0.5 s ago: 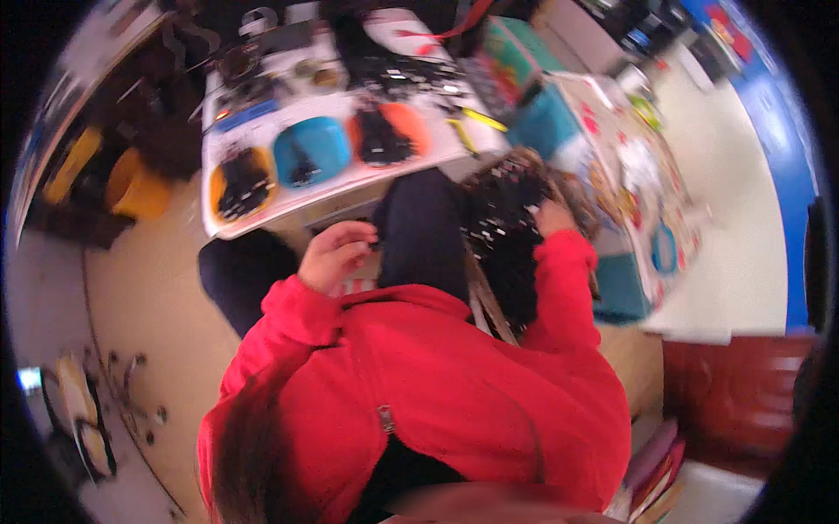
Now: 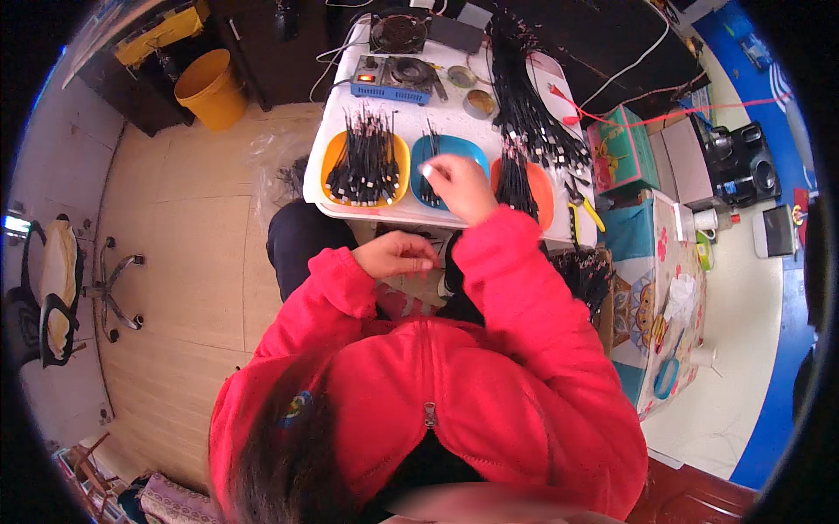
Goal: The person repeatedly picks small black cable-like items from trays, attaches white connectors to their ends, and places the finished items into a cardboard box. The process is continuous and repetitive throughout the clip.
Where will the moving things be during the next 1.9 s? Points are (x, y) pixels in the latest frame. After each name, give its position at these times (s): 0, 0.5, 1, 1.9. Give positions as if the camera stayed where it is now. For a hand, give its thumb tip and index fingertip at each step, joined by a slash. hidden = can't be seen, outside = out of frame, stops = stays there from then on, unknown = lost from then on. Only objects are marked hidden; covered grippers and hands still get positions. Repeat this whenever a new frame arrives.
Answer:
black cable with white connector: (430, 155) (400, 119) (431, 212) (467, 233)
left hand: (427, 267)/(433, 269) (420, 275)/(427, 274) (425, 201)/(433, 191) (449, 237)/(458, 236)
right hand: (431, 175)/(429, 171) (402, 137)/(409, 138) (429, 237)/(438, 239) (472, 230)/(471, 223)

